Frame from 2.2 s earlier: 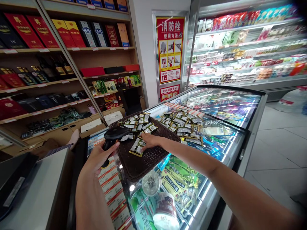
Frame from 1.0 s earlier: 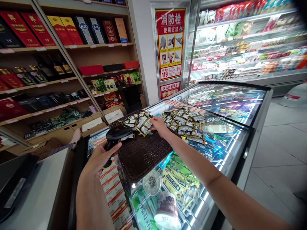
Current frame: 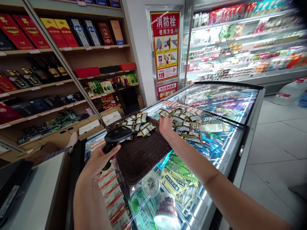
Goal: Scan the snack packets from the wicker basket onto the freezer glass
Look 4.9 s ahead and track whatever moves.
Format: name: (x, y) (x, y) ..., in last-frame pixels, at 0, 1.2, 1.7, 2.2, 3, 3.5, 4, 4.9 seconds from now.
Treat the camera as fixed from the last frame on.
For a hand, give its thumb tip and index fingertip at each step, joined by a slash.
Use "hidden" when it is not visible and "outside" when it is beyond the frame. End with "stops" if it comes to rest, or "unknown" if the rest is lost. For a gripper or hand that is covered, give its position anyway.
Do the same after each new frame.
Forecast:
black handheld barcode scanner: (116, 136) (116, 137) (116, 136) (119, 136) (122, 139) (113, 136) stops
black and gold snack packet: (147, 129) hidden (142, 130) (144, 131) (148, 123) hidden hidden hidden
black and gold snack packet: hidden hidden hidden hidden (145, 133) (144, 133) (145, 139) (145, 149)
left hand: (123, 146)/(117, 148) (122, 146)/(118, 147) (123, 146)/(118, 146) (125, 146)/(121, 146) (127, 150)/(123, 149) (120, 145)/(115, 147) stops

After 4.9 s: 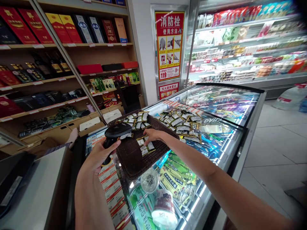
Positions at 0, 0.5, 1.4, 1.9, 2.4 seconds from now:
black handheld barcode scanner: (116, 132) (116, 131) (117, 131) (115, 128) (121, 125)
black and gold snack packet: (146, 146) (146, 129) (155, 117) hidden hidden
left hand: (123, 141)/(118, 143) (123, 141)/(118, 142) (124, 141)/(119, 143) (123, 136)/(118, 139) (130, 132)/(126, 135)
right hand: (145, 145)/(142, 137) (148, 121)/(150, 124) (161, 110)/(159, 113) (148, 112)/(152, 109) (142, 112)/(145, 112)

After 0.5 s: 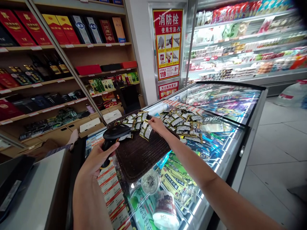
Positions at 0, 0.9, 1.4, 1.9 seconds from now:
black handheld barcode scanner: (115, 133) (116, 133) (114, 130) (120, 126)
black and gold snack packet: (146, 130) (154, 118) hidden hidden
left hand: (121, 143)/(117, 144) (123, 143)/(118, 145) (122, 138)/(117, 141) (129, 133)/(125, 136)
right hand: (148, 121)/(150, 125) (161, 110)/(159, 113) (147, 112)/(151, 109) (142, 112)/(144, 112)

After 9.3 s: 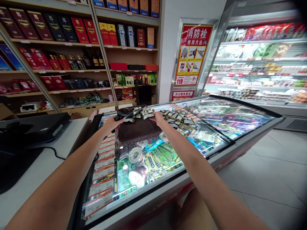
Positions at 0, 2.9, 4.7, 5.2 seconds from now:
black handheld barcode scanner: (123, 114) (106, 116) (125, 112) (111, 116)
left hand: (127, 119)/(123, 121) (111, 121)/(106, 124) (128, 118)/(124, 121) (115, 121)/(111, 124)
right hand: (153, 113)/(152, 113) (137, 112)/(138, 111) unknown

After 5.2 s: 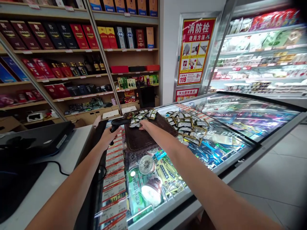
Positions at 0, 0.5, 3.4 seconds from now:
black handheld barcode scanner: (118, 123) (120, 122) (111, 123)
left hand: (123, 127)/(118, 131) (125, 127)/(120, 131) (116, 127)/(112, 131)

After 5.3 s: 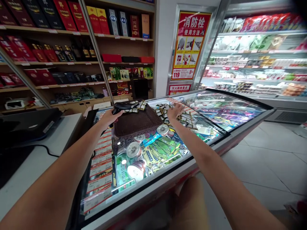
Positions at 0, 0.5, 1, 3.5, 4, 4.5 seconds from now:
black handheld barcode scanner: (120, 107) (113, 108) (114, 108) (105, 109) (111, 107) (128, 109)
black and gold snack packet: (142, 105) (139, 106) (135, 106) hidden hidden hidden
black and gold snack packet: hidden hidden hidden (132, 107) (135, 106) (145, 110)
left hand: (124, 112)/(119, 116) (116, 112)/(112, 115) (117, 112)/(114, 116) (109, 114)/(105, 117) (115, 112)/(111, 115) (132, 117)/(126, 120)
right hand: (173, 108)/(173, 104) (142, 106)/(147, 105) (136, 106)/(137, 104) (131, 103)/(132, 104) (141, 104)/(139, 103) (153, 108)/(151, 110)

